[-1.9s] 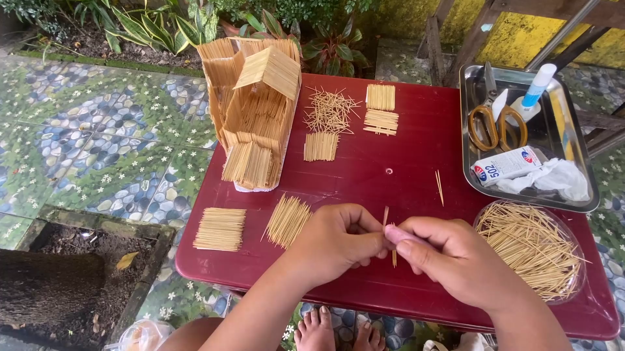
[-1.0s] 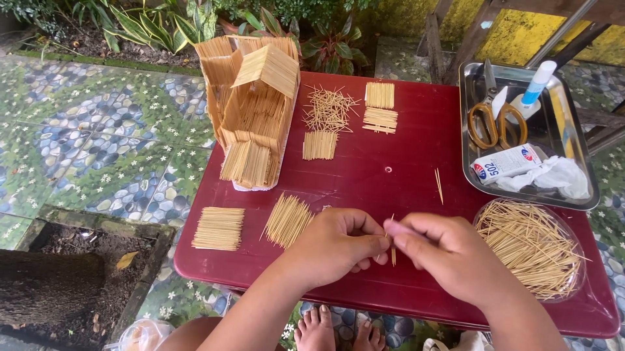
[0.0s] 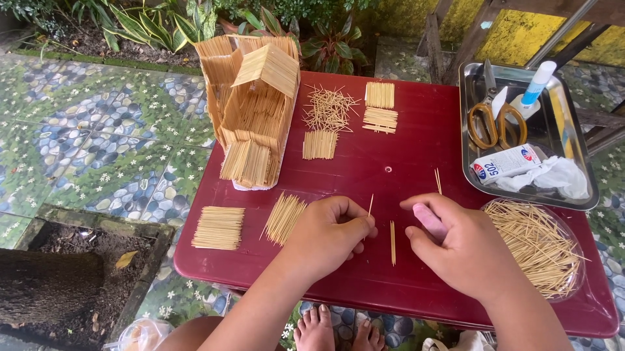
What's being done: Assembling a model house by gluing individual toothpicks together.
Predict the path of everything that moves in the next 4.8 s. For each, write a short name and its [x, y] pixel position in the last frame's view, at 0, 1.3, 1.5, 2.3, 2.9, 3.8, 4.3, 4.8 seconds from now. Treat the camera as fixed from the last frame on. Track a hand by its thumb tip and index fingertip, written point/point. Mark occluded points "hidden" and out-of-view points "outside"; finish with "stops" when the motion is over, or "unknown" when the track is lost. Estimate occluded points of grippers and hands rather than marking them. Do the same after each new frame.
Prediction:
pink sanding stone: [428, 218] [411, 231] stops
wooden toothpick: [369, 214] [387, 230] stops
left hand: [368, 221]/[373, 229] [394, 233]/[387, 240] stops
right hand: [409, 233]/[403, 214] [376, 267]/[383, 205] stops

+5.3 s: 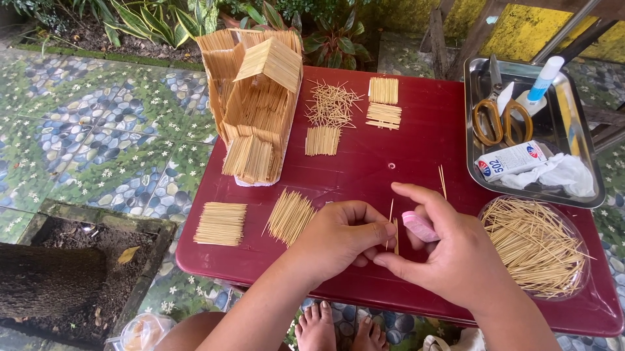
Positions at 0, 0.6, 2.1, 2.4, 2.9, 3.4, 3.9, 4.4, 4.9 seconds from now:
pink sanding stone: [418, 225] [430, 217] [439, 210] [421, 222] stops
wooden toothpick: [390, 221] [384, 216] [393, 236] stops
left hand: [395, 226]/[389, 236] [396, 223]/[381, 228] [380, 239]/[395, 226] [381, 242]/[394, 227] [380, 237]/[392, 226] [320, 235]/[289, 226] [301, 223]/[289, 225] [301, 223]/[290, 229] [317, 223]/[299, 236]
right hand: [381, 260]/[395, 187] [407, 232]/[409, 185] [424, 218]/[416, 193] [407, 241]/[409, 226] [408, 238]/[406, 226] [411, 233]/[407, 224] stops

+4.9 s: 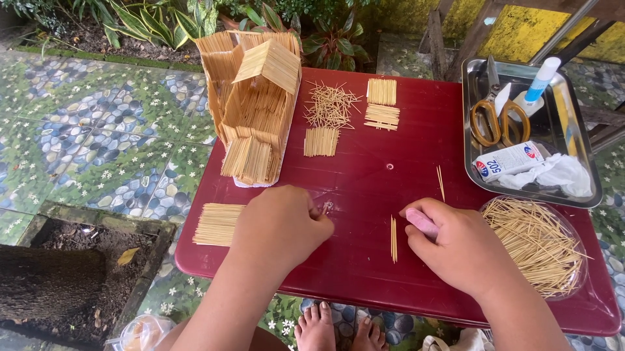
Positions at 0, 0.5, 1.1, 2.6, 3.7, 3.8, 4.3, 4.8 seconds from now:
pink sanding stone: [420, 220] [418, 224] [406, 220] [399, 220] [400, 214] [412, 201] [402, 221] [396, 217]
wooden toothpick: hidden [375, 221] [387, 221] [384, 224] [387, 232] stops
left hand: [316, 223]/[298, 236] [376, 219]/[373, 229] [386, 229]/[388, 219] [382, 228]/[386, 233] [390, 233]/[386, 238] [390, 235]/[388, 243] [387, 231]/[387, 239] [389, 236]/[383, 238]
right hand: [411, 232]/[407, 224] [388, 247]/[395, 205] [401, 225]/[394, 234] [391, 225]/[385, 235] [397, 221]/[398, 242] [410, 206]/[402, 217] [399, 226]/[397, 245] [393, 222]/[397, 245]

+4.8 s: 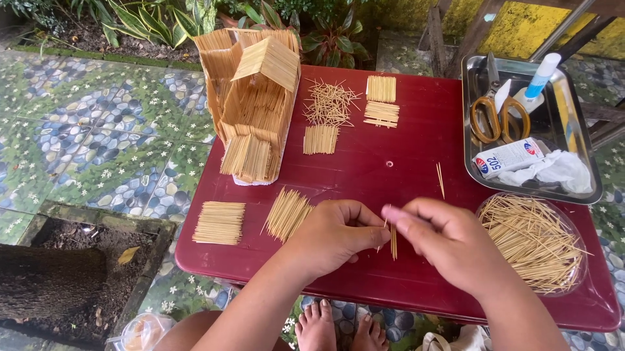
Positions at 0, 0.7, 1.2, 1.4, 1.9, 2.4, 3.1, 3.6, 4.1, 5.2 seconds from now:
pink sanding stone: [395, 214] [416, 223] [412, 226] [411, 226] [410, 226] [411, 224] [415, 223] [420, 222] [424, 226] [421, 218]
left hand: [388, 234]/[382, 236] [391, 233]/[389, 231] [394, 232]/[387, 238] [391, 230]/[387, 238] [388, 228]/[384, 236] [384, 231]/[385, 235] [381, 229]/[383, 233] [383, 226]/[383, 232] [383, 224]/[383, 230] [346, 194]/[349, 199]
right hand: [392, 219]/[396, 242] [380, 261]/[387, 205] [377, 264]/[383, 205] [376, 263]/[384, 208] [378, 263]/[384, 209] [381, 261]/[386, 208] [385, 258]/[391, 211] [387, 255]/[394, 215] [394, 239]/[397, 221] [401, 223]/[399, 210]

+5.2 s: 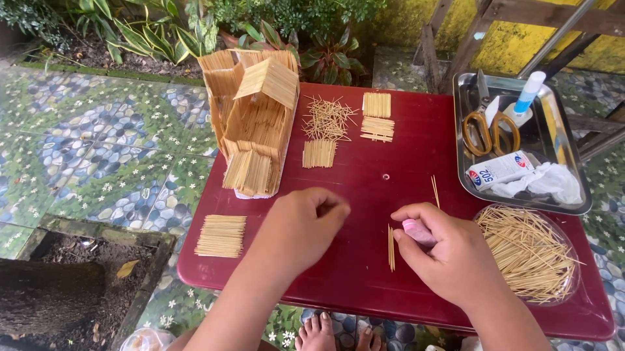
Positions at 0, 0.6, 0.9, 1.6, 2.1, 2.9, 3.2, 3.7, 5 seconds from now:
pink sanding stone: [417, 231] [423, 228] [424, 227] [402, 223] [403, 213] [409, 211] [399, 231] [399, 234] [412, 213]
wooden toothpick: hidden hidden hidden [379, 221] [387, 233] [387, 235] hidden hidden [385, 244]
left hand: [344, 208]/[348, 213] [292, 232]/[287, 238] [299, 228]/[290, 239] [385, 233]/[383, 228] [391, 245]/[385, 244] [386, 243]/[387, 250] [387, 240]/[382, 252] [381, 234]/[378, 244] [391, 246]/[389, 257]
right hand: [398, 235]/[396, 223] [403, 233]/[402, 221] [404, 232]/[403, 220] [399, 227]/[398, 243] [398, 222]/[404, 239] [404, 217]/[405, 233] [393, 235]/[387, 239] [394, 240]/[380, 232] [410, 218]/[412, 241]

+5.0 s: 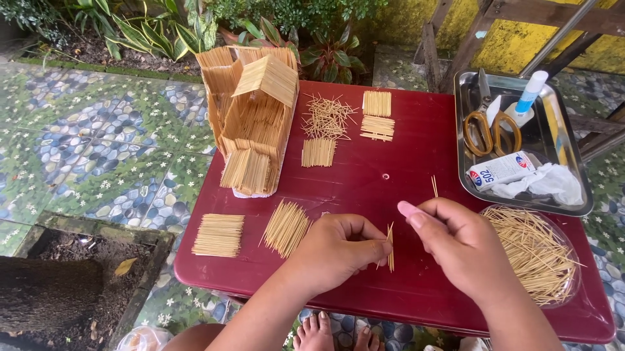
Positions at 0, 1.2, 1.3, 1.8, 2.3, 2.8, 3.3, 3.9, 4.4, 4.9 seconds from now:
pink sanding stone: [411, 212] [414, 236] [413, 238] [411, 238] [411, 238] [420, 234] [413, 239] [413, 238] [412, 238] [424, 230]
left hand: [389, 245]/[388, 256] [389, 237]/[388, 243] [390, 239]/[389, 243] [391, 238]/[382, 246] [390, 238]/[382, 247] [385, 235]/[383, 242] [390, 237]/[389, 243] [399, 247]/[385, 252] [397, 243]/[384, 251] [379, 244]/[373, 247]
right hand: [409, 217]/[410, 240] [378, 272]/[385, 207] [376, 274]/[382, 210] [378, 272]/[384, 215] [378, 272]/[385, 214] [386, 267]/[393, 202] [379, 271]/[384, 211] [383, 267]/[384, 213] [380, 269]/[384, 214] [399, 245]/[399, 203]

